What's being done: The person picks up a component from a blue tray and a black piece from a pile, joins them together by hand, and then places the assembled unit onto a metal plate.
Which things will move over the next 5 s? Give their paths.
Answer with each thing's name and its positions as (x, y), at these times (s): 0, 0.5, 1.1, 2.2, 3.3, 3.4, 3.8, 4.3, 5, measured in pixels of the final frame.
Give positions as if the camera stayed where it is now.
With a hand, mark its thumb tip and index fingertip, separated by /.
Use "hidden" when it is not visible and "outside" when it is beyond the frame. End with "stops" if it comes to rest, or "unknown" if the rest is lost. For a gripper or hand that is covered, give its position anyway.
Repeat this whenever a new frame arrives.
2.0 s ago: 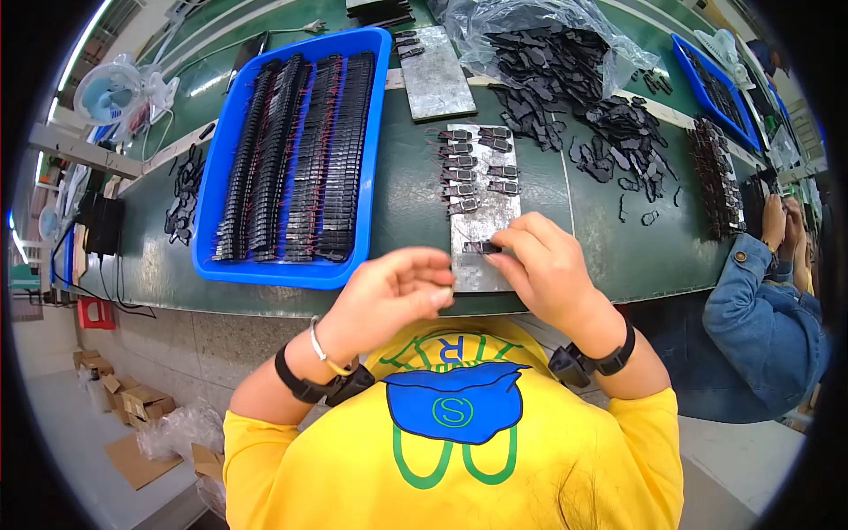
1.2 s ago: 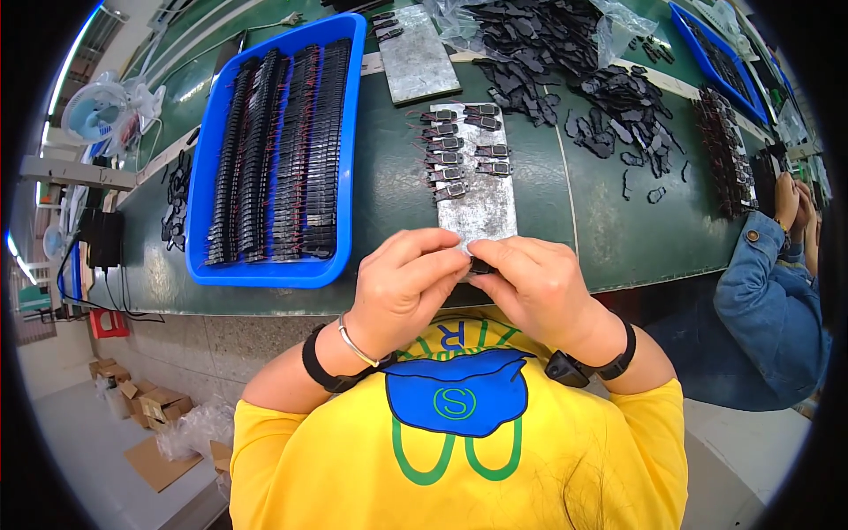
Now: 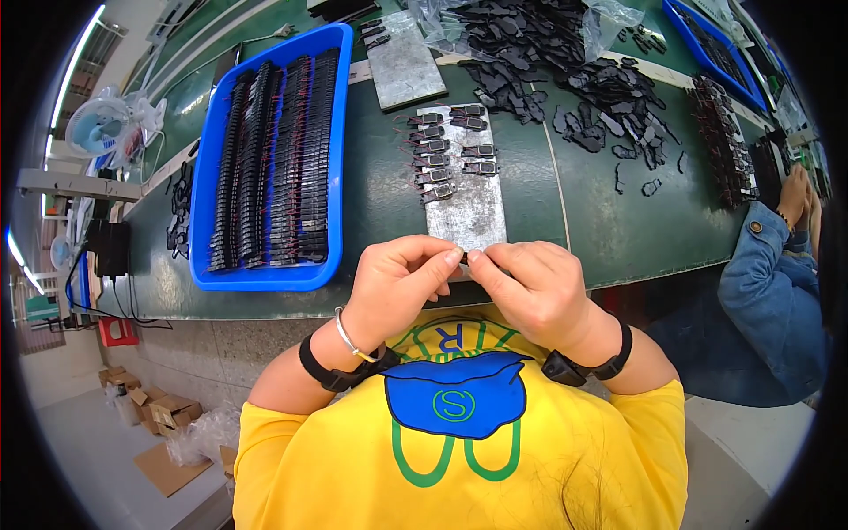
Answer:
small black wired component: (465, 257) (460, 274) (460, 285) (463, 278) (470, 283) (470, 282) (467, 286) (468, 295) (466, 301)
flat black plastic cover: hidden hidden (589, 145) (471, 282) (471, 282) (471, 282) (468, 286) (468, 296) (466, 302)
left hand: (455, 256)/(459, 253) (445, 265)/(454, 272) (429, 271)/(436, 276) (448, 267)/(455, 272) (449, 277)/(462, 281) (451, 282)/(461, 281) (451, 300)/(447, 287) (457, 306)/(452, 292) (453, 309)/(453, 293)
right hand: (494, 278)/(481, 258) (484, 290)/(477, 269) (589, 156)/(595, 136) (484, 289)/(481, 269) (488, 290)/(485, 271) (487, 291)/(485, 272) (480, 302)/(484, 271) (481, 309)/(482, 289) (479, 306)/(481, 292)

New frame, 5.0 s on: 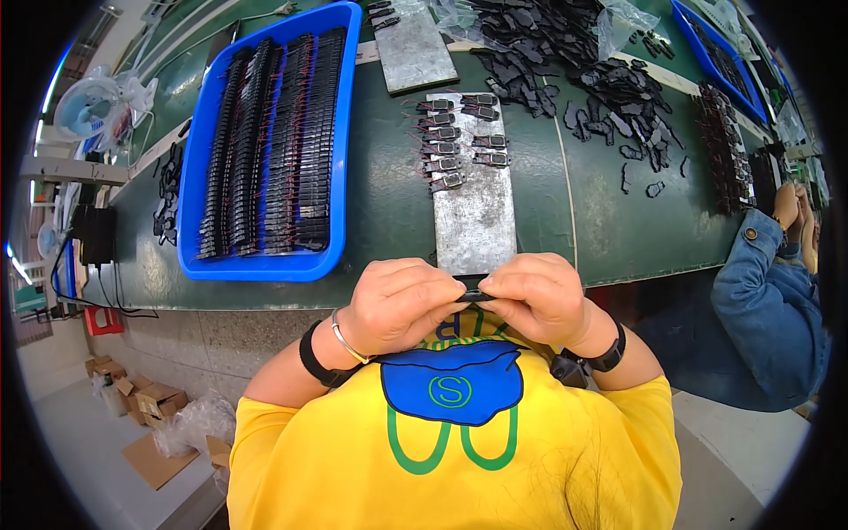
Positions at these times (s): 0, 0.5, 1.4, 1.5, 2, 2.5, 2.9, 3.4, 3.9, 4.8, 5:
small black wired component: (473, 295) (473, 294) (438, 308) (332, 276) (249, 249) hidden hidden hidden hidden hidden hidden
small black wired component: (492, 159) (492, 159) (492, 159) (492, 159) (492, 159) (492, 159) (492, 159) (492, 160) (460, 263) (485, 257) (486, 264)
flat black plastic cover: (473, 297) (473, 295) (438, 308) (332, 276) (249, 249) hidden hidden hidden hidden hidden hidden
left hand: (458, 303)/(461, 288) (459, 300)/(461, 284) (401, 313)/(403, 303) (323, 290)/(316, 279) (239, 252)/(234, 246) (228, 255)/(220, 249) (321, 350)/(307, 343) (447, 336)/(445, 329) (455, 241)/(458, 235) (458, 252)/(458, 238) (458, 257)/(457, 243)
right hand: (484, 301)/(489, 287) (480, 302)/(484, 288) (464, 322)/(478, 309) (478, 304)/(496, 295) (521, 270)/(539, 264) (553, 246)/(565, 245) (610, 180)/(614, 170) (500, 172)/(503, 155) (481, 266)/(480, 241) (486, 273)/(490, 242) (487, 277)/(490, 246)

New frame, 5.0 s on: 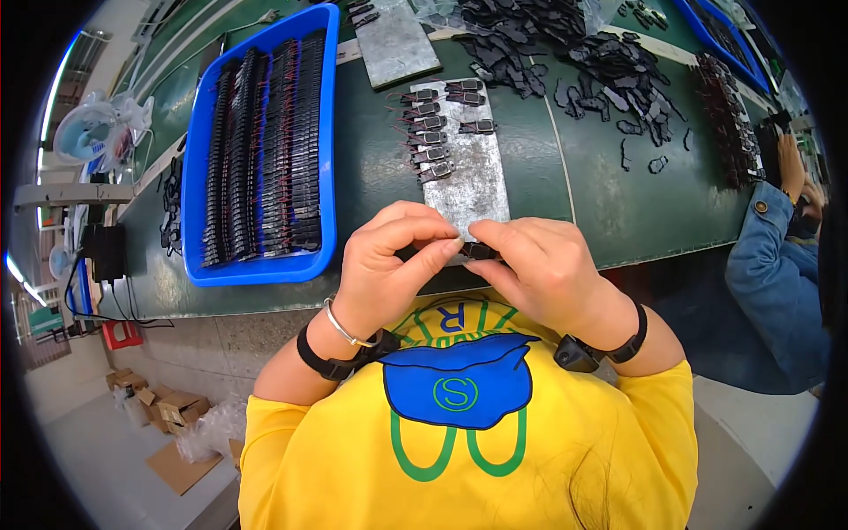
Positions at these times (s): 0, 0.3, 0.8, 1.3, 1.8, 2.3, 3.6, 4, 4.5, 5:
small black wired component: (477, 250) (475, 250) (463, 248) (466, 243) (461, 254) (459, 272) (455, 302) (461, 301) (473, 299) (458, 255)
flat black plastic cover: hidden hidden hidden hidden hidden hidden (564, 139) (533, 199) (462, 272) (478, 258)
left hand: (451, 246)/(449, 231) (459, 265)/(462, 250) (450, 263)/(453, 248) (450, 248)/(453, 231) (438, 245)/(447, 249) (439, 272)/(442, 278) (424, 292)/(428, 294) (433, 277)/(438, 282) (441, 280)/(449, 285) (437, 249)/(446, 251)
right hand: (482, 264)/(481, 232) (481, 264)/(477, 236) (483, 270)/(479, 250) (492, 260)/(485, 246) (493, 277)/(480, 255) (484, 304)/(480, 275) (581, 137)/(570, 128) (546, 207)/(539, 191) (483, 280)/(469, 254) (507, 275)/(507, 243)

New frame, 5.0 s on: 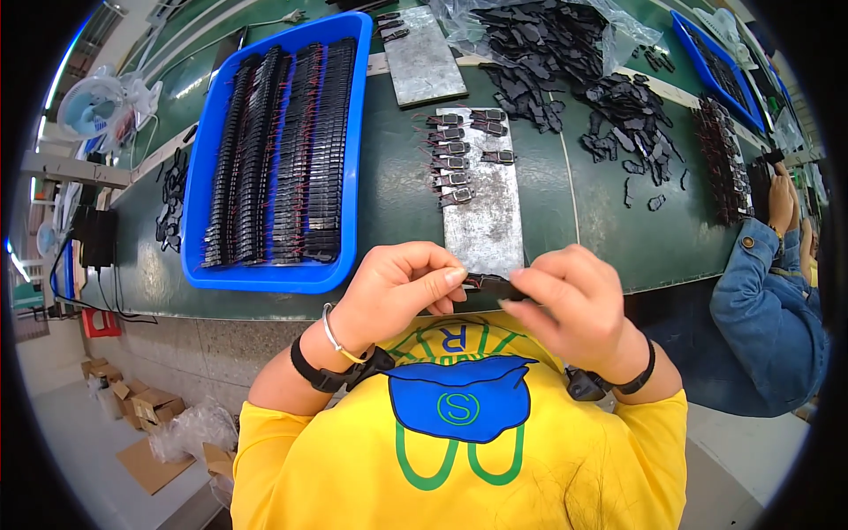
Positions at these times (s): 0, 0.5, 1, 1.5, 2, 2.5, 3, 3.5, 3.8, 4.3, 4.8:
small black wired component: (480, 281) (486, 287) (484, 289) (477, 286) (479, 306) (476, 300) (459, 309) (253, 259) (257, 260) hidden hidden
flat black plastic cover: (496, 285) (488, 287) (486, 289) (477, 286) (479, 307) (476, 302) (459, 309) (253, 259) (257, 260) hidden hidden
left hand: (455, 273)/(462, 275) (464, 276)/(471, 281) (461, 282)/(471, 286) (466, 299)/(464, 287) (467, 317)/(465, 302) (467, 313)/(468, 295) (432, 324)/(437, 315) (248, 262)/(241, 258) (248, 266)/(243, 260) (256, 345)/(254, 339) (450, 334)/(451, 330)
right hand: (520, 302)/(526, 273) (502, 301)/(506, 277) (501, 301)/(505, 277) (495, 298)/(497, 278) (491, 313)/(497, 292) (488, 307)/(493, 292) (473, 316)/(462, 303) (536, 274)/(538, 244) (555, 270)/(562, 250) (582, 214)/(584, 210) (501, 170)/(500, 151)

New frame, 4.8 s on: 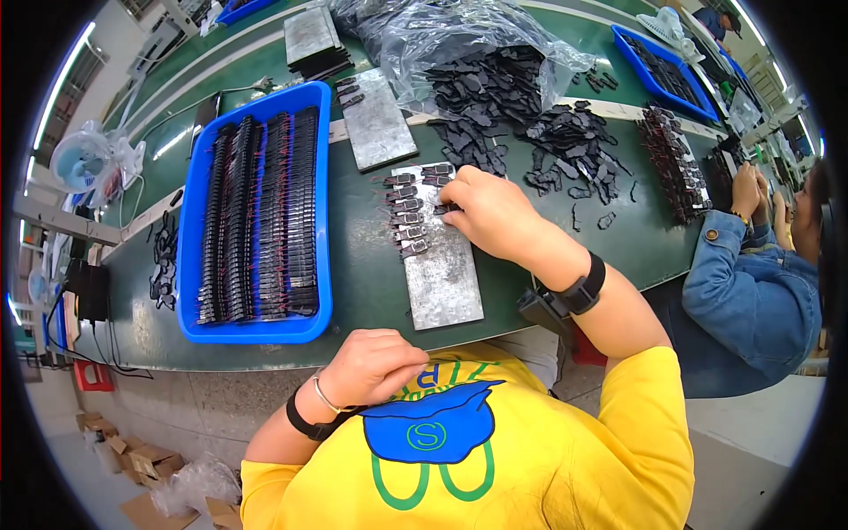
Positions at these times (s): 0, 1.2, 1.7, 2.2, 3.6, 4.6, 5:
small black wired component: (447, 208) (435, 315) (426, 320) (432, 306) (430, 327) (427, 343) (434, 345)
small bunch of black plastic covers: hidden hidden hidden hidden hidden (503, 216) (519, 239)
left hand: (421, 368)/(421, 364) (412, 320)/(416, 311) (416, 333)/(419, 320) (429, 316)/(431, 304) (414, 319)/(420, 321) (402, 335)/(408, 337) (405, 337)/(408, 338)
right hand: (451, 216)/(448, 199) (443, 329)/(440, 304) (445, 337)/(438, 317) (461, 323)/(450, 308) (445, 340)/(443, 317) (508, 227)/(508, 204) (516, 217)/(503, 209)

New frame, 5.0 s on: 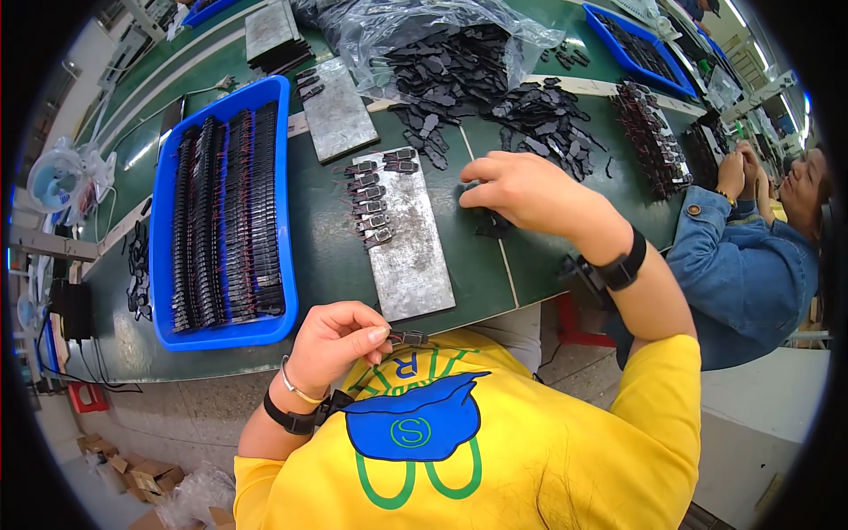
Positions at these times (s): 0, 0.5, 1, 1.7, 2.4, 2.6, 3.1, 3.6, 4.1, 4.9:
small black wired component: (408, 338) (399, 336) (410, 307) (415, 318) (415, 318) (417, 318) (410, 318) (411, 327) (410, 318) (401, 316)
flat black plastic cover: (470, 187) (476, 195) (463, 271) (416, 317) (416, 318) (418, 317) (410, 321) (411, 329) (410, 319) (401, 316)
left hand: (379, 331)/(383, 332) (372, 330)/(377, 331) (381, 304)/(387, 308) (392, 313)/(402, 313) (393, 315)/(403, 315) (398, 322)/(404, 319) (393, 335)/(390, 323) (400, 336)/(395, 324) (398, 329)/(394, 303) (395, 333)/(393, 307)
right hand: (489, 201)/(475, 193) (490, 199)/(479, 188) (476, 278)/(467, 257) (437, 324)/(431, 307) (440, 323)/(432, 308) (438, 323)/(431, 307) (423, 339)/(418, 307) (422, 334)/(426, 318) (421, 325)/(423, 311) (421, 320)/(417, 305)

